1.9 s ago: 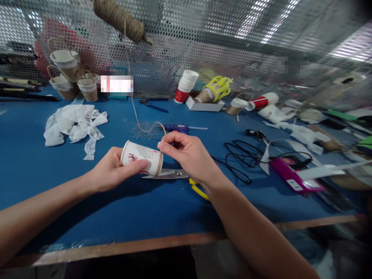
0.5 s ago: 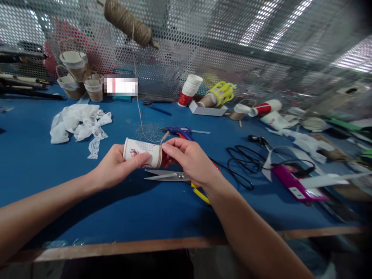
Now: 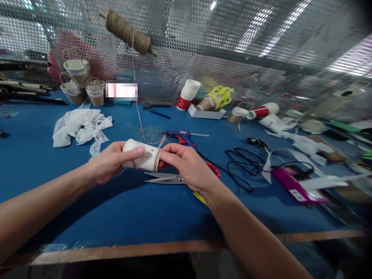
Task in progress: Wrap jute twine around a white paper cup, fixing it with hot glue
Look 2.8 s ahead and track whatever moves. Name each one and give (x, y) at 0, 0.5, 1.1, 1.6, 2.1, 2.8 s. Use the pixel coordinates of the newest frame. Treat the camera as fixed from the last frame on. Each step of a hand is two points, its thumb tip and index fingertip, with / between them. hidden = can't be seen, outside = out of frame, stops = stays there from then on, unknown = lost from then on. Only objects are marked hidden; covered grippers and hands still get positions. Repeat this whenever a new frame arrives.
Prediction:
white printed paper cup: (141, 156) (144, 160) (144, 162) (143, 160) (140, 154) (136, 148)
blue hot glue gun: (182, 136) (182, 136) (182, 136) (181, 136) (181, 135) (192, 148)
jute twine strand: (142, 132) (141, 129) (141, 130) (141, 127) (141, 125) (140, 124)
left hand: (148, 151)/(151, 154) (151, 158)/(151, 168) (151, 158)/(150, 168) (148, 155)/(149, 161) (144, 150)/(146, 155) (139, 143)/(141, 148)
right hand: (159, 153)/(161, 161) (155, 159)/(144, 155) (150, 166)/(141, 154) (173, 133)/(164, 135) (181, 139)/(182, 138) (180, 160)/(191, 169)

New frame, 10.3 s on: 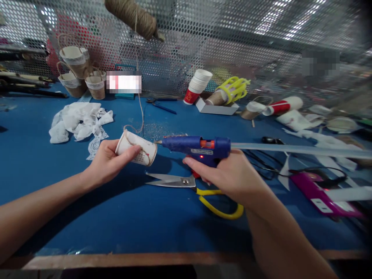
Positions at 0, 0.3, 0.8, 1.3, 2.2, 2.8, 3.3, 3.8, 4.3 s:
white printed paper cup: (138, 149) (136, 148) (138, 152) (146, 164) stops
blue hot glue gun: (199, 148) (204, 128) (186, 132) (188, 136) stops
jute twine strand: (142, 122) (142, 122) (140, 121) (132, 126) (160, 122) (159, 124) (158, 124) (156, 125) (155, 127)
left hand: (140, 149)/(143, 154) (139, 145)/(142, 150) (142, 152)/(143, 158) (148, 171)/(145, 180) (151, 162)/(152, 164) (152, 165)/(154, 165) (152, 165)/(154, 166) (152, 170)/(154, 171) (150, 171)/(151, 172)
right hand: (186, 159)/(198, 173) (196, 136)/(203, 143) (187, 133)/(193, 143) (144, 139)/(138, 159) (182, 137)/(182, 135) (179, 135)/(179, 138) (182, 136)/(180, 137) (176, 138)/(176, 141) (171, 142)/(171, 144)

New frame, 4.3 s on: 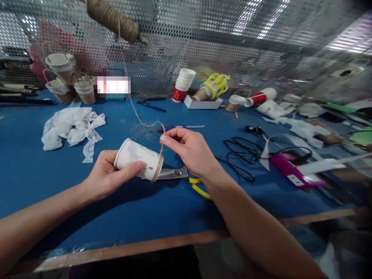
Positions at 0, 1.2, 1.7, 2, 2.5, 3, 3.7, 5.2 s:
white printed paper cup: (139, 160) (138, 159) (135, 152) (133, 150) (137, 150) (135, 149) (137, 150) (139, 157)
jute twine strand: (145, 126) (143, 126) (141, 133) (136, 129) (135, 128) (134, 128) (135, 129) (138, 132)
left hand: (144, 165)/(146, 166) (143, 165)/(146, 166) (139, 152)/(142, 151) (138, 145)/(140, 146) (142, 150)/(144, 148) (140, 148)/(144, 148) (142, 155)/(147, 153) (144, 157)/(146, 162)
right hand: (161, 137)/(161, 140) (159, 140)/(160, 142) (158, 145)/(156, 148) (151, 152)/(151, 154) (154, 150)/(156, 155) (153, 153)/(154, 154) (153, 150)/(155, 149) (152, 151)/(156, 153)

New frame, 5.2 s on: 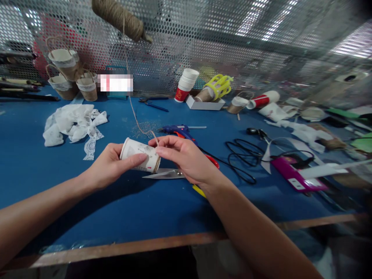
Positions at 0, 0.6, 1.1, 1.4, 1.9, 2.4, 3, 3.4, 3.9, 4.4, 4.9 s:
white printed paper cup: (141, 156) (141, 156) (140, 157) (137, 152) (137, 151) (135, 153) (138, 155) (141, 149) (142, 162) (136, 152) (133, 147)
jute twine strand: (141, 130) (140, 130) (140, 132) (137, 129) (136, 128) (136, 129) (136, 126) (135, 124) (134, 121) (132, 117) (131, 111)
left hand: (146, 156)/(147, 160) (146, 156)/(146, 161) (146, 155)/(148, 156) (144, 148)/(146, 149) (143, 148)/(144, 150) (141, 143)/(141, 149) (142, 141)/(146, 149) (145, 152)/(150, 154) (146, 152)/(146, 166) (136, 141)/(140, 151) (133, 137)/(138, 146)
right hand: (155, 150)/(159, 152) (154, 149)/(159, 149) (154, 148)/(159, 149) (157, 143)/(161, 149) (153, 158)/(155, 161) (152, 153)/(152, 158) (155, 157)/(156, 161) (162, 139)/(154, 140) (148, 158)/(142, 154) (183, 136)/(185, 134) (185, 136)/(186, 129)

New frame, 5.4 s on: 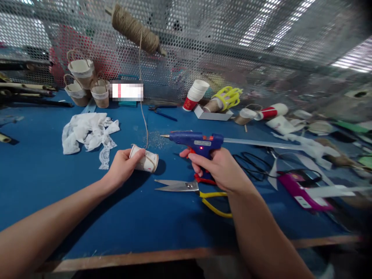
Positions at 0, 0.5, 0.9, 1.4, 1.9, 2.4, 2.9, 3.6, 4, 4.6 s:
white printed paper cup: (144, 159) (149, 148) stops
blue hot glue gun: (199, 143) (195, 150) (191, 161) (192, 162) (190, 167) (189, 165) (188, 168) (188, 167) (188, 169) (188, 165)
left hand: (147, 150)/(147, 160) (151, 139)/(151, 149) (149, 141)/(149, 151) stops
right hand: (187, 154)/(182, 154) (186, 159)/(189, 166) (184, 169)/(186, 170) (188, 169)/(185, 172) (185, 173)/(187, 173) (187, 172)/(189, 173) (187, 174)/(185, 169) (187, 173)/(185, 170) (187, 176)/(185, 171) (186, 169)/(186, 169)

